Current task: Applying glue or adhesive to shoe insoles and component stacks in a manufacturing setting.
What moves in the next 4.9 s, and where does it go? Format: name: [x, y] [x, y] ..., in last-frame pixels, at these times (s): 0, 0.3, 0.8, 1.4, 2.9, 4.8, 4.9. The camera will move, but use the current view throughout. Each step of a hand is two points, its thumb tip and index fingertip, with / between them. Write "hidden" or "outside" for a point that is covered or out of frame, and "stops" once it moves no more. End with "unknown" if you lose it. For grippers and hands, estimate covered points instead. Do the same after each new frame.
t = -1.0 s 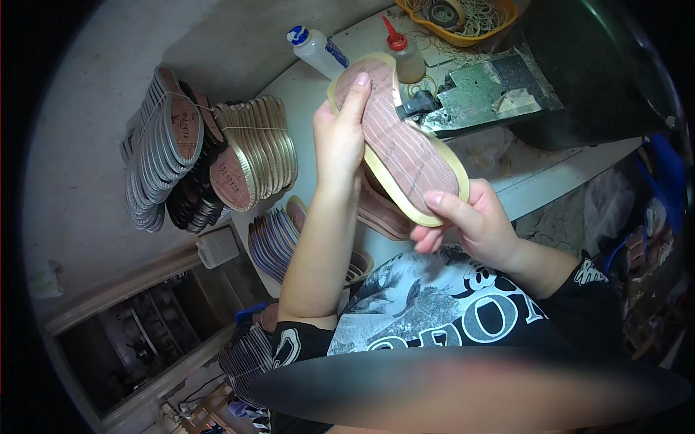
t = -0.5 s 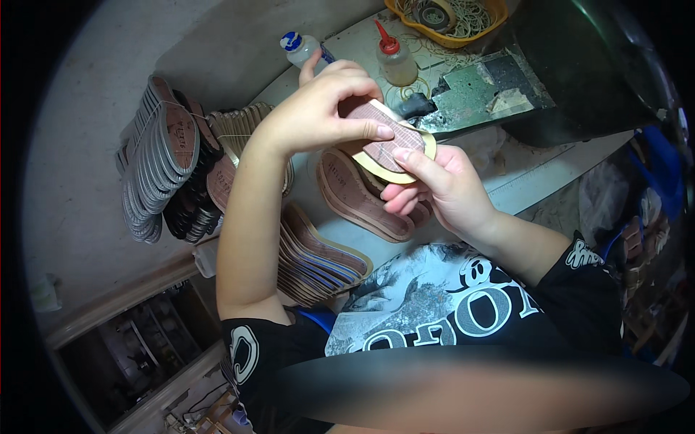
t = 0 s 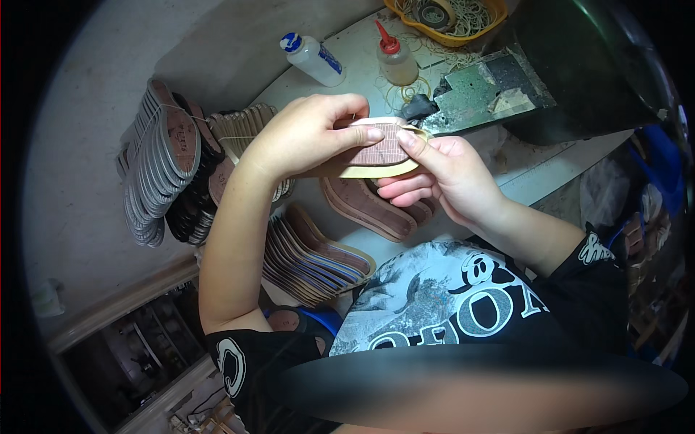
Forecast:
pink insole with tan edging: [356, 150] [349, 186] [430, 200] [384, 154] [377, 191] [329, 190] [329, 190]
left hand: [380, 135]/[353, 132] [383, 139]/[363, 155] [392, 130]/[377, 178] [377, 130]/[374, 120] [380, 141]/[369, 165] [322, 237]/[282, 239] [318, 239]/[279, 240]
right hand: [407, 131]/[384, 158] [402, 133]/[385, 156] [440, 223]/[424, 215] [398, 169]/[385, 172] [403, 153]/[397, 164] [344, 213]/[352, 207] [346, 214]/[355, 210]

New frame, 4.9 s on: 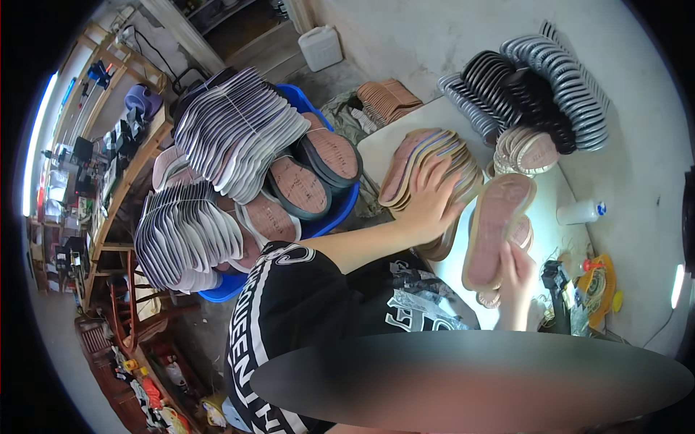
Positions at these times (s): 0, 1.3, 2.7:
pink insole with tan edging: [494, 230] [543, 283] [552, 263]
left hand: [464, 213]/[464, 173] [574, 250]/[566, 243] [559, 274]/[553, 256]
right hand: [502, 246]/[498, 250] [527, 319]/[511, 312] [568, 291]/[549, 276]

